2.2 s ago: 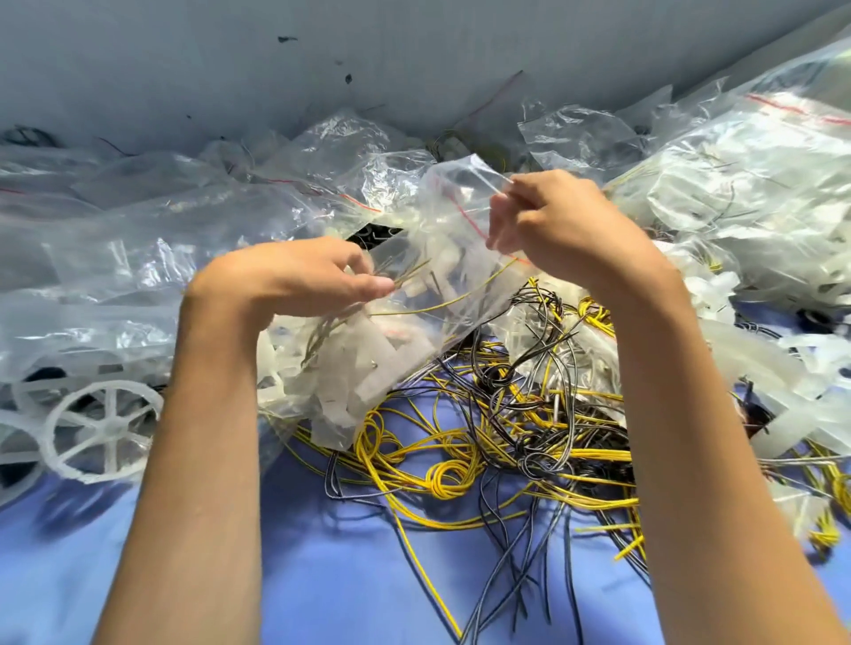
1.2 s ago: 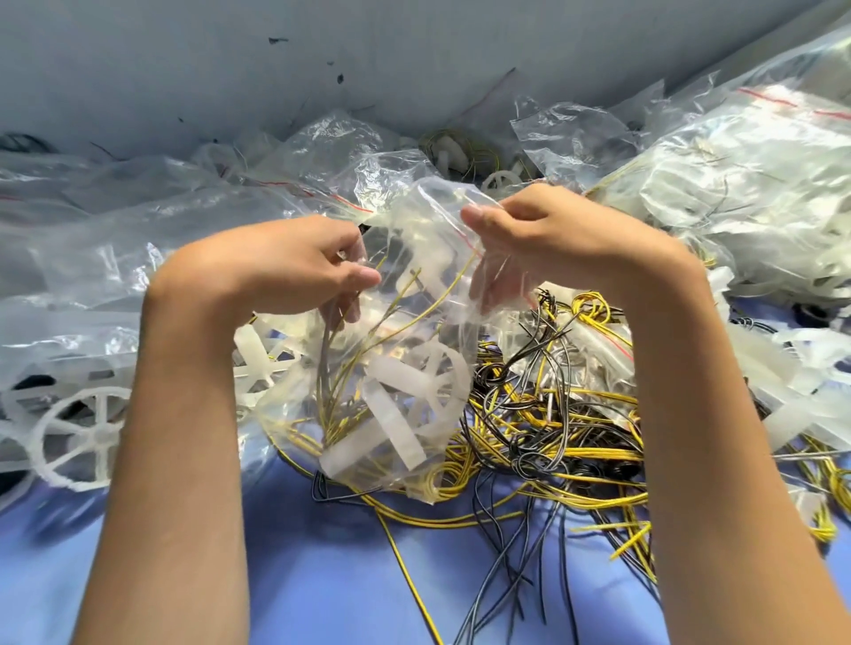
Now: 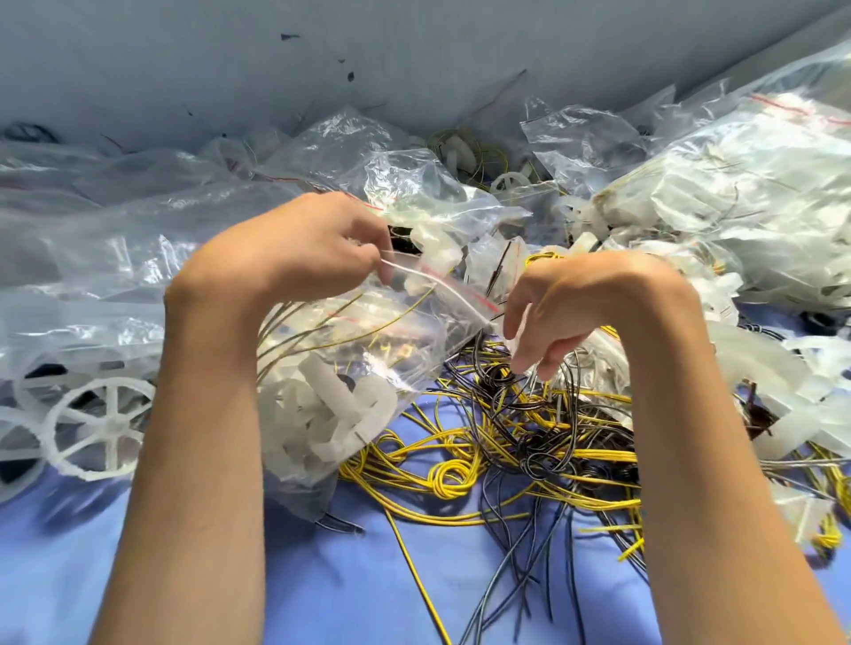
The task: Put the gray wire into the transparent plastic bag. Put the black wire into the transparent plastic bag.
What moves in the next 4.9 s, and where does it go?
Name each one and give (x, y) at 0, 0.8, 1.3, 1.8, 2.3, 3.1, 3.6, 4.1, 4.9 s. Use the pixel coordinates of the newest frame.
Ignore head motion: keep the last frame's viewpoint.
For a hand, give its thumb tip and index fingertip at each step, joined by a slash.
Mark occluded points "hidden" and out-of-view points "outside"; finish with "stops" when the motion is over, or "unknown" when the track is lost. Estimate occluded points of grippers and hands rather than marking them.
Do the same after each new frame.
large clear zip bag with white plastic parts and wires: (359, 359) (382, 353) (383, 360) (378, 364) (372, 350) (381, 365) (375, 370) (382, 370) (375, 367)
black wire bundle: (512, 366) (479, 248) (472, 248) (425, 222) (432, 207) (378, 295) (363, 344) (344, 368) (381, 371)
left hand: (372, 245)/(395, 278) (437, 225)/(440, 255) (481, 197)/(469, 244) (443, 227)/(429, 262) (441, 216)/(417, 232) (454, 220)/(481, 206) (432, 207)/(466, 206) (450, 195)/(479, 206) (423, 169)/(454, 183)
right hand: (511, 370)/(509, 349) (474, 203)/(515, 234) (441, 187)/(456, 217) (434, 203)/(394, 210) (458, 195)/(457, 226) (435, 266)/(434, 292) (418, 296)/(391, 311) (389, 316)/(376, 307) (402, 318)/(402, 328)

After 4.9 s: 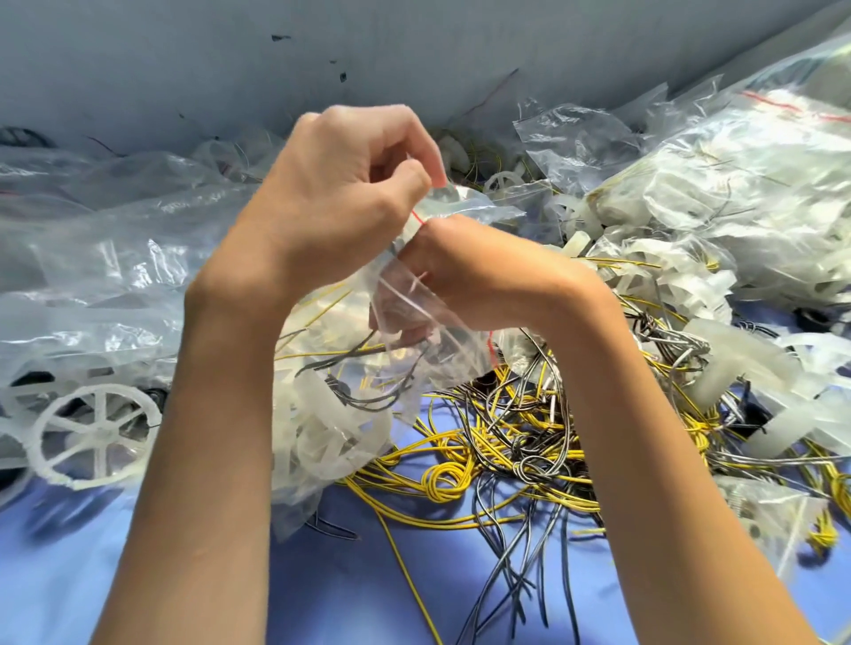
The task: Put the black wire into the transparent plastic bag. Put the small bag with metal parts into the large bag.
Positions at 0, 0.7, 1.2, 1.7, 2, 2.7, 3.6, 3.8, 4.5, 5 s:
large clear zip bag with white plastic parts and wires: (362, 372) (401, 385) stops
small clear bag with metal parts: hidden hidden hidden hidden hidden hidden hidden (368, 247) (445, 196) (482, 153)
left hand: (410, 170)/(442, 184) (400, 213)/(386, 174) (366, 246)/(359, 227) (339, 234)/(317, 222) (343, 246)/(333, 205) (411, 230)/(416, 219) (330, 284)/(345, 285) (372, 222)/(353, 233) (419, 91)/(432, 119) (476, 178)/(447, 125)
right hand: (393, 321)/(392, 331) (466, 235)/(449, 257) (442, 238)/(436, 258) (439, 239)/(435, 257) (433, 240)/(427, 262) (439, 241)/(435, 261) (451, 240)/(448, 257) (447, 247)/(446, 261) (440, 208)/(469, 119) (501, 101)/(520, 138)

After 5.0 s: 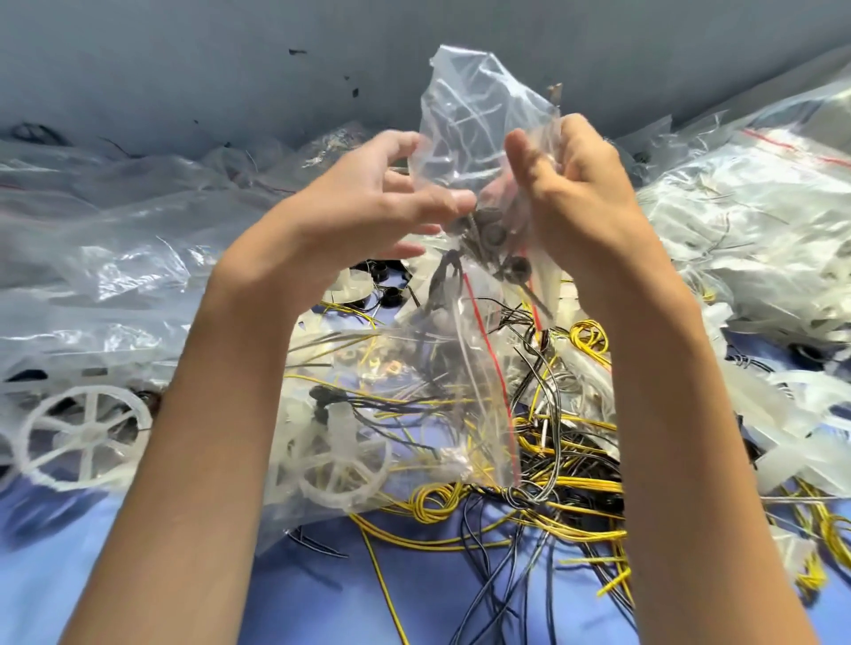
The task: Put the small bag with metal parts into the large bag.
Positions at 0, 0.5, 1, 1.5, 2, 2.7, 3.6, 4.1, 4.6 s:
large clear zip bag with white plastic parts and wires: (386, 406) (386, 406) (386, 406) (386, 406) (386, 406) (398, 412) (383, 388) (393, 359) (420, 364)
black wire bundle: (366, 406) (366, 406) (366, 406) (366, 406) (366, 406) (366, 406) (383, 363) (367, 369) (371, 397)
small clear bag with metal parts: (485, 180) (460, 193) (436, 167) (457, 154) (461, 178) (508, 190) (505, 196) (486, 322) (458, 345)
left hand: (478, 204)/(452, 151) (453, 194)/(426, 176) (435, 153)/(430, 178) (471, 165)/(470, 187) (491, 232)/(479, 221) (467, 352)/(488, 324) (433, 263)/(454, 285) (430, 205)/(454, 225) (474, 203)/(493, 213)
right hand: (506, 131)/(523, 168) (480, 167)/(496, 190) (465, 161)/(489, 173) (474, 162)/(482, 211) (454, 220)/(483, 180) (526, 211)/(506, 220) (486, 215)/(495, 222) (453, 361)/(477, 348) (434, 348)/(431, 336)

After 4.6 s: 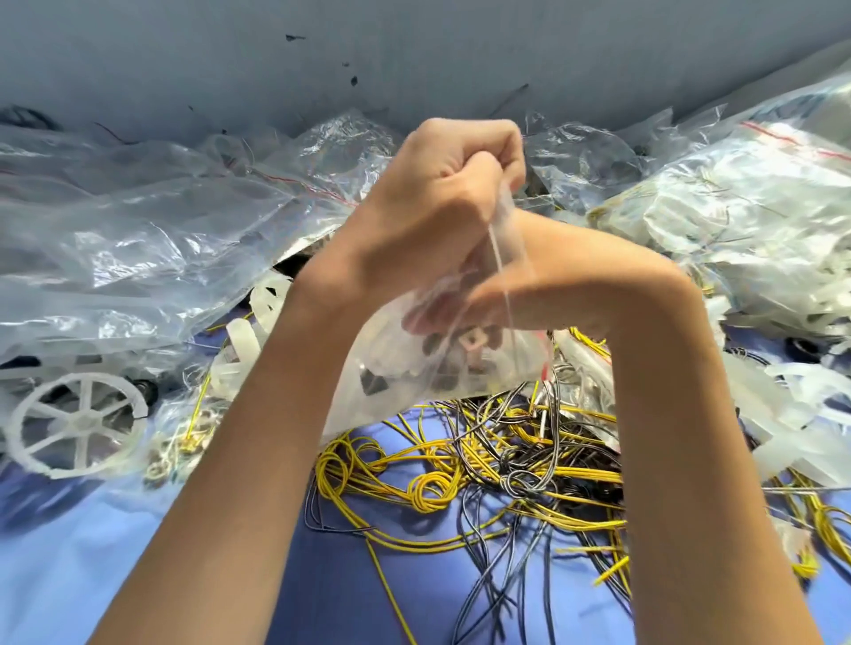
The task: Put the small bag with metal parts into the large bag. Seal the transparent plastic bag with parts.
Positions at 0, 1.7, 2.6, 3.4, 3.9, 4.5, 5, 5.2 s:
large clear zip bag with white plastic parts and wires: (425, 339) (436, 345) (431, 318) (414, 292) (462, 359) (455, 357) (377, 393) (374, 390)
black wire bundle: (372, 379) hidden hidden hidden (441, 352) (454, 343) (397, 379) (394, 384)
small clear bag with metal parts: (459, 332) (425, 371) hidden hidden hidden (457, 343) (392, 359) (391, 364)
left hand: (477, 187)/(497, 196) (448, 135)/(468, 140) (482, 229)/(457, 239) (476, 215)/(434, 229) (468, 300)/(452, 281) (421, 290)/(420, 269) (405, 237)/(418, 205) (403, 273)/(405, 266)
right hand: (434, 335)/(431, 324) (434, 322)/(396, 317) (533, 179)/(524, 226) (478, 164)/(480, 168) (489, 237)/(513, 234) (507, 212)/(515, 242) (442, 252)/(463, 283) (431, 246)/(445, 263)

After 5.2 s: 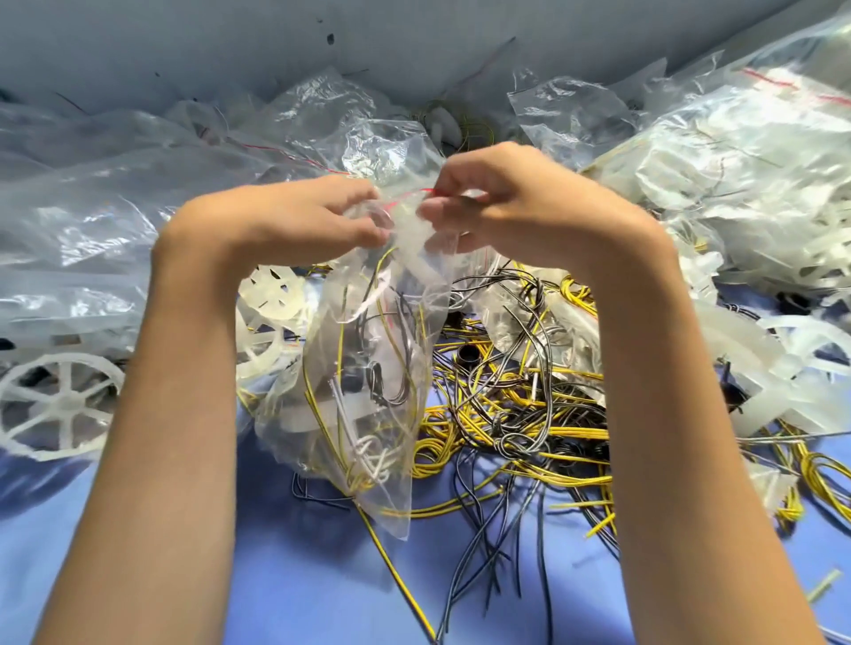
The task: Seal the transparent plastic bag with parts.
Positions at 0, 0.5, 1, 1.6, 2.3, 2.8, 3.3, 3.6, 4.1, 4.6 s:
large clear zip bag with white plastic parts and wires: (362, 359) (375, 330) (372, 305) (365, 316) (367, 322) (370, 318) (371, 324) stops
black wire bundle: (383, 352) (374, 344) (366, 340) (352, 337) (367, 343) (362, 345) (371, 348) (372, 350) (371, 349) (366, 361)
small clear bag with metal parts: (379, 332) (377, 324) (358, 312) (356, 316) (370, 325) (366, 325) (373, 331) stops
left hand: (388, 238)/(390, 231) (360, 183)/(325, 235) (326, 116)/(300, 134) (301, 94)/(275, 83) (314, 189)/(313, 185) (311, 187)/(306, 189) (318, 186)/(323, 189) (321, 192)/(323, 207) (330, 180)/(328, 183) (342, 184)/(342, 193)
right hand: (414, 206)/(431, 224) (470, 169)/(478, 200) (479, 179)/(488, 183) (466, 172)/(465, 151) (475, 187)/(484, 213) (484, 179)/(487, 209) (469, 184)/(475, 216) (476, 184)/(476, 208) (468, 188)/(468, 213) (461, 190)/(460, 212)

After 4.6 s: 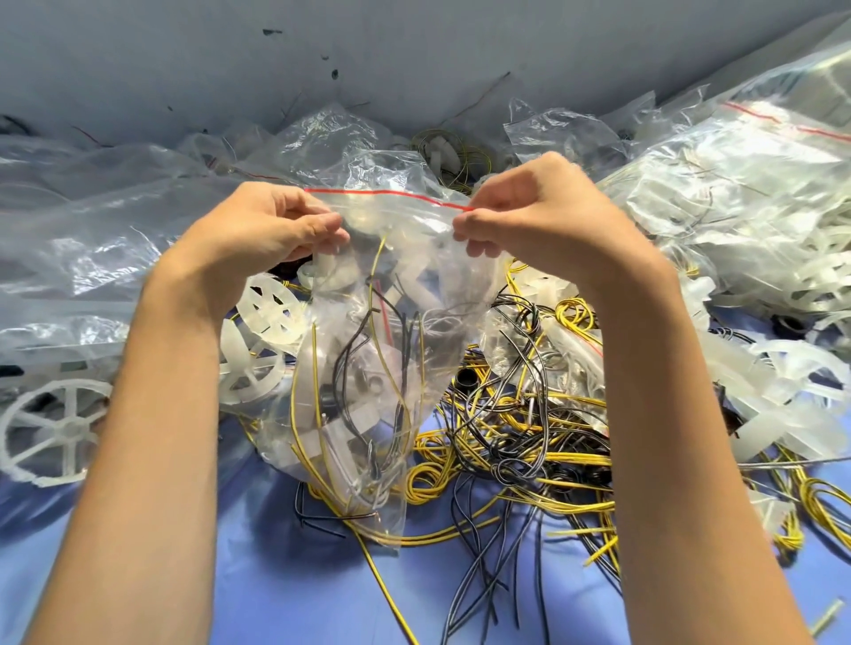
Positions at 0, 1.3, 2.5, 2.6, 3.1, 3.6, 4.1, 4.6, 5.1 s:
large clear zip bag with white plastic parts and wires: (370, 352) (392, 335) (417, 351) (414, 352) (366, 313) (370, 306) (368, 322) (404, 226) (671, 107)
black wire bundle: (366, 386) (366, 388) (375, 404) (373, 405) (346, 386) (350, 366) (356, 349) (404, 280) (637, 184)
small clear bag with metal parts: (372, 356) (372, 355) (388, 364) (386, 366) (347, 340) (350, 326) (352, 316) (378, 248) hidden
left hand: (343, 215)/(344, 224) (387, 178)/(389, 184) (438, 178)/(431, 187) (437, 173)/(428, 187) (342, 119)/(337, 149) (342, 135)/(326, 158) (379, 204)/(346, 207) (377, 112)/(356, 122) (342, 135)/(329, 151)
right hand: (457, 222)/(456, 242) (446, 215)/(445, 240) (429, 199)/(436, 230) (417, 199)/(443, 236) (406, 181)/(477, 239) (459, 144)/(490, 210) (434, 137)/(447, 175) (411, 236)/(433, 232) (691, 104)/(694, 77)

